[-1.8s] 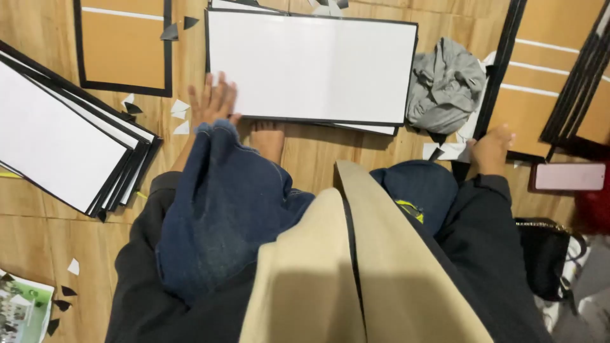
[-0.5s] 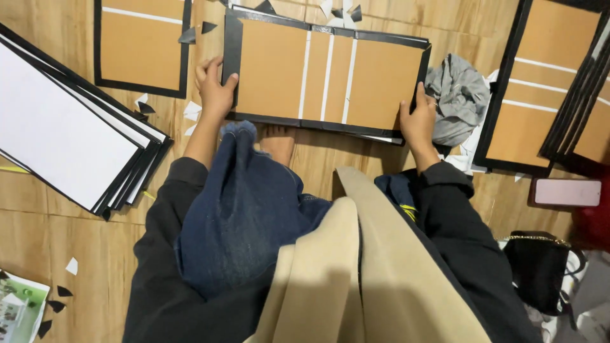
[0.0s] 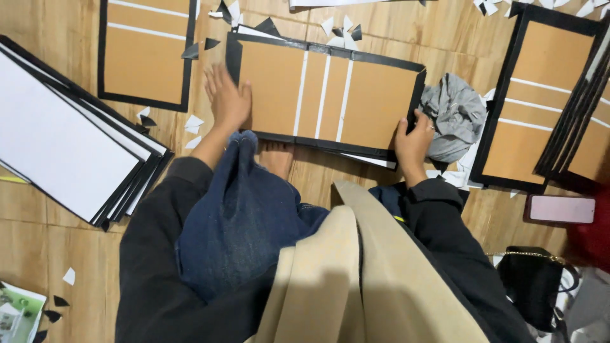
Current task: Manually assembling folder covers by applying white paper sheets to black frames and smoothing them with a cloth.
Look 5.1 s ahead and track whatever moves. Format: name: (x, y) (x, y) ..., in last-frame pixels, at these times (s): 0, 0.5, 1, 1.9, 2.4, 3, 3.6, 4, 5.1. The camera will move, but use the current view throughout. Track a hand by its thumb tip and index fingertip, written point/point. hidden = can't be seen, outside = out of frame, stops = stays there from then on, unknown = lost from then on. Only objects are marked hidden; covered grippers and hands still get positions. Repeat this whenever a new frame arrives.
white paper sheet: (338, 2) outside outside (361, 92) (359, 110) (372, 90) (430, 75) (399, 33) (318, 98)
left hand: (248, 84)/(222, 63) (306, 23)/(306, 17) (328, 6)/outside (367, 131)/(393, 118) (213, 92)/(184, 84) (255, 51)/(250, 52) (289, 63)/(289, 69) (203, 2)/(196, 1) (227, 49)/(227, 41)
right hand: (404, 121)/(417, 111) (398, 119)/(417, 104) (397, 121)/(418, 104) (388, 99)/(412, 83) (477, 97)/(470, 93) (506, 135)/(503, 123) (544, 54)/outside unknown

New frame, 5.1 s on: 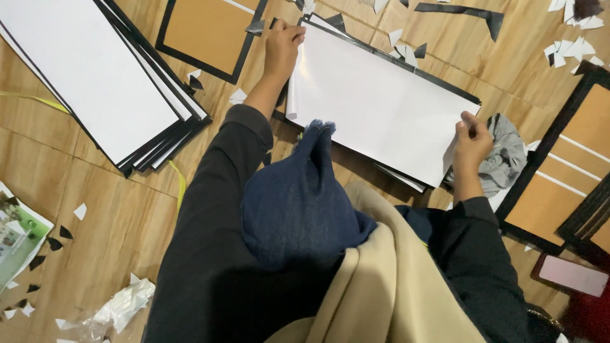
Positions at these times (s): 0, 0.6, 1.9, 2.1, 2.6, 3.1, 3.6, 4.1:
brown folder cover with black border: (376, 110) (376, 110) (381, 101) (378, 103) (374, 100) (367, 96) (367, 104) (372, 104)
white paper sheet: (376, 107) (378, 107) (379, 101) (375, 100) (374, 100) (367, 96) (367, 104) (372, 104)
crumpled grey cloth: (503, 154) (503, 154) (503, 154) (503, 154) (494, 149) (421, 98) (407, 110) (412, 113)
left hand: (303, 36)/(305, 28) (303, 38)/(308, 30) (338, 75)/(365, 45) (347, 89)/(353, 61) (283, 67)/(283, 53) (314, 78)/(316, 49) (317, 94)/(322, 64) (323, 97)/(321, 65)
right hand: (462, 123)/(466, 113) (464, 126)/(471, 115) (397, 100)/(408, 77) (381, 101)/(398, 76) (469, 155)/(491, 138) (447, 103)/(443, 72) (395, 95)/(402, 82) (403, 97)/(417, 87)

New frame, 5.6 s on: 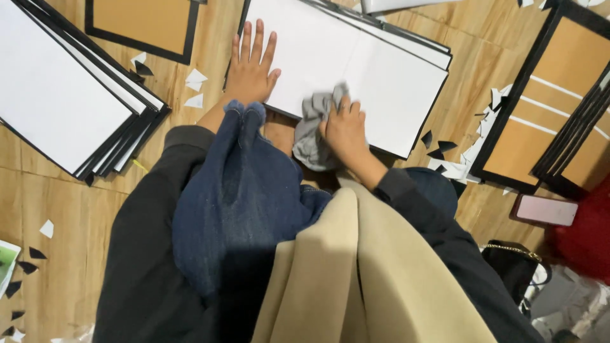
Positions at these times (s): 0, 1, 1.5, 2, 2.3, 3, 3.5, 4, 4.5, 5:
brown folder cover with black border: (338, 76) (344, 65) (347, 58) (344, 68) (341, 65) (349, 73) (354, 58) stops
white paper sheet: (338, 76) (344, 65) (352, 57) (344, 68) (341, 65) (349, 73) (354, 58) stops
crumpled grey cloth: (319, 129) (311, 136) (307, 51) (273, 24) (393, 58) (430, 102) (453, 102) (475, 103) stops
brown folder cover with black border: (543, 105) (543, 105) (543, 105) (543, 105) (543, 105) (543, 105) (543, 105) (545, 103) (556, 107) (373, 58)
left hand: (281, 69)/(275, 32) (290, 105)/(278, 45) (233, 66)/(229, 44) (234, 79)/(230, 50) (231, 74)/(233, 49) (235, 74)/(234, 49) (253, 58)/(255, 34) (207, 79)/(201, 53) (195, 41)/(180, 15) (184, 4)/(240, 4)
right hand: (327, 120)/(334, 102) (321, 129)/(318, 111) (286, 84)/(306, 32) (258, 43)/(259, 2) (379, 67)/(409, 35) (426, 108)/(449, 91) (481, 93)/(481, 91) (475, 150)/(513, 141) (587, 108)/(584, 111) (398, 129)/(378, 110)

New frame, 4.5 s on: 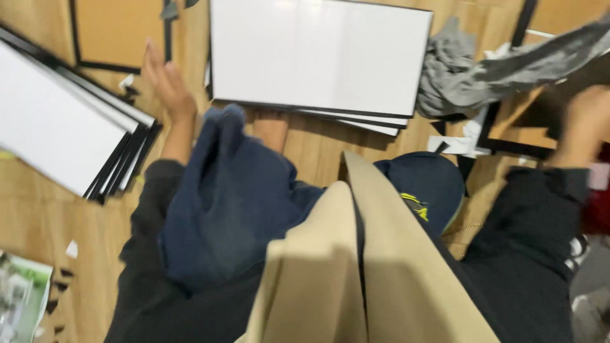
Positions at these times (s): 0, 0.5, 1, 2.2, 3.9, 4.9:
brown folder cover with black border: (558, 67) (345, 49) (315, 51) (316, 58) (320, 64) (320, 64)
white paper sheet: outside outside outside outside (363, 14) (319, 63)
left hand: (167, 65)/(150, 43) (138, 33)/(199, 23) (207, 38)/(256, 43) (221, 67)/(208, 39) unknown
right hand: (589, 62)/(587, 66) (381, 117)/(356, 101) (296, 108)/(289, 66) outside (511, 24)/(521, 32) (425, 77)/(425, 55)

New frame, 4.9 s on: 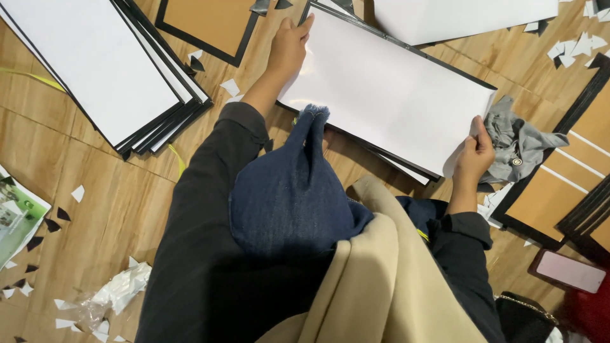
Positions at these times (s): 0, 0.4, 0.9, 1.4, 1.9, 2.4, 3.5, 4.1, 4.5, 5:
white paper sheet: (386, 95) (386, 94) (389, 95) (394, 91) (393, 91) (399, 92) (386, 88) (385, 86) (392, 90) (395, 91)
left hand: (302, 36)/(311, 15) (299, 38)/(311, 20) (299, 39)/(306, 19) (302, 36)/(307, 17) (301, 36)/(305, 17) (305, 36)/(311, 18) (292, 36)/(303, 19) (299, 32)/(305, 14) (325, 42)/(342, 7) (327, 63)/(329, 31)
right hand: (472, 138)/(479, 119) (467, 143)/(476, 123) (470, 138)/(480, 117) (471, 127)/(479, 112) (470, 127)/(476, 113) (472, 127)/(478, 112) (469, 112)/(475, 97) (479, 117)/(479, 96) (446, 93)/(464, 87) (450, 113)/(470, 93)

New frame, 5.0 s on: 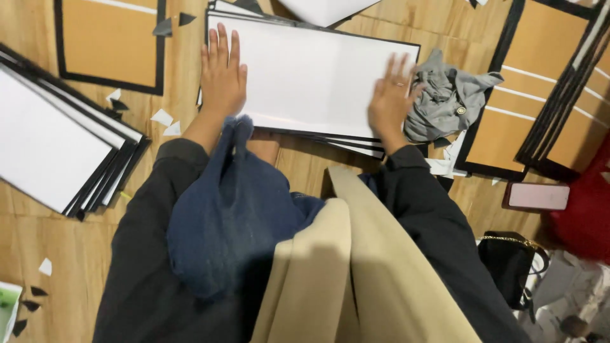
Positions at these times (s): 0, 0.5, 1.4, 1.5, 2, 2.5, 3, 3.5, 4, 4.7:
crumpled grey cloth: (446, 100) (443, 103) (332, 107) (317, 109) (409, 143) (408, 89) (285, 86) (399, 68) (298, 100) (368, 92)
white paper sheet: (315, 78) (316, 81) (311, 80) (315, 76) (314, 84) (315, 81) (335, 79) (303, 76) (318, 80) (310, 78)
left hand: (245, 65)/(235, 33) (233, 86)/(239, 50) (258, 103)/(245, 68) (255, 101)/(247, 67) (247, 98)/(236, 66) (247, 95)/(234, 64) (241, 97)/(235, 67) (214, 88)/(192, 70) (213, 89)/(198, 72) (214, 88)/(204, 88)
right hand: (383, 81)/(395, 57) (445, 102)/(463, 86) (273, 126)/(272, 83) (261, 123)/(255, 95) (424, 113)/(428, 107) (439, 55)/(457, 43) (260, 99)/(253, 77) (378, 59)/(388, 37) (276, 119)/(269, 100) (356, 90)/(357, 76)

